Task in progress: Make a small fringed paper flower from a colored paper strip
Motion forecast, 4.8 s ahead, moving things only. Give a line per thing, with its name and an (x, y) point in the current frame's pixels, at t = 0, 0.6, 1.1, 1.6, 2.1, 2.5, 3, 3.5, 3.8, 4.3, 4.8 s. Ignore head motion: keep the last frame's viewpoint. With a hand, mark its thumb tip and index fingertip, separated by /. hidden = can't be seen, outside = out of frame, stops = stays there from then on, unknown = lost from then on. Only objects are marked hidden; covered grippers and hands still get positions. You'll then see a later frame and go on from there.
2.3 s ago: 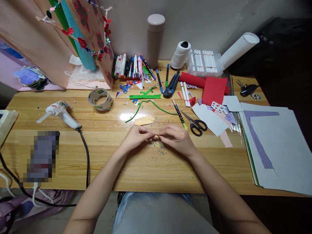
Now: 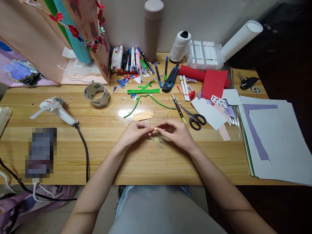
small fringed orange paper flower: (156, 131) (157, 133) (159, 133) (161, 134) (162, 134) (161, 133) (162, 134) (162, 135) (163, 135) (161, 130) (161, 124)
left hand: (157, 128)/(156, 132) (158, 132)/(156, 136) (160, 133)/(159, 139) (161, 134)/(160, 141) (163, 135)/(161, 141) (161, 135)/(161, 138) (162, 136)/(162, 139) (162, 137)/(162, 139) (164, 137)/(161, 137) (164, 133)/(159, 131) (157, 124)/(160, 123)
right hand: (159, 130)/(156, 129) (158, 131)/(157, 131) (161, 136)/(158, 130) (163, 135)/(160, 133) (163, 139)/(161, 133) (162, 138)/(160, 132) (163, 138)/(159, 132) (164, 139)/(160, 133) (165, 136)/(160, 132) (164, 131)/(161, 130) (167, 126)/(165, 126)

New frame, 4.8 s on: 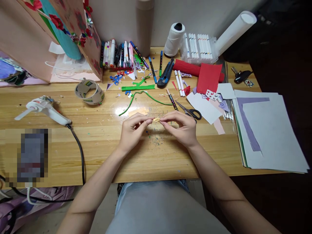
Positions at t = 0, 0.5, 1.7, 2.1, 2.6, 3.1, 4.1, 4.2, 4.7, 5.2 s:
small fringed orange paper flower: (156, 121) (152, 124) (157, 123) (149, 121) (151, 123) (149, 120) (152, 122) (152, 121) (152, 121) (151, 119)
left hand: (152, 121)/(155, 119) (151, 120)/(152, 120) (142, 114)/(145, 122) (146, 118)/(148, 130) (153, 123)/(152, 133) (142, 117)/(143, 118) (153, 124)/(152, 120) (153, 124)/(152, 120) (153, 123)/(152, 120) (150, 120)/(150, 117)
right hand: (162, 123)/(160, 122) (151, 133)/(157, 122) (156, 127)/(158, 121) (153, 127)/(152, 122) (155, 122)/(155, 125) (165, 111)/(164, 110) (154, 121)/(152, 121) (154, 121)/(152, 121) (152, 124)/(153, 120) (154, 124)/(155, 119)

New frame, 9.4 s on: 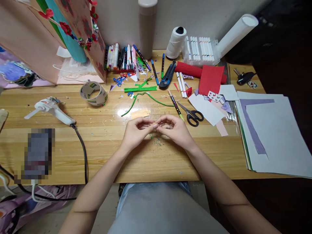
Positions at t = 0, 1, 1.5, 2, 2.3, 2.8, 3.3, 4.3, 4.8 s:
left hand: (159, 126)/(155, 123) (155, 123)/(155, 123) (156, 123)/(155, 121) (154, 123)/(155, 121) (154, 126)/(155, 124) (151, 126)/(154, 125) (153, 126)/(154, 126) (154, 121)/(154, 123) (155, 122)/(157, 125)

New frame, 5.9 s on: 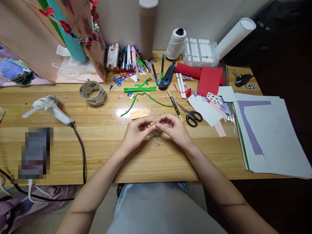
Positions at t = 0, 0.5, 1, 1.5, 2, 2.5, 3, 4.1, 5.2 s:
left hand: (158, 127)/(157, 124) (154, 122)/(157, 123) (157, 124)/(158, 123) (159, 126)/(158, 126) (155, 121)/(155, 126) (156, 123)/(156, 125) (159, 127)/(158, 123) (156, 124)/(154, 125) (156, 125)/(157, 122)

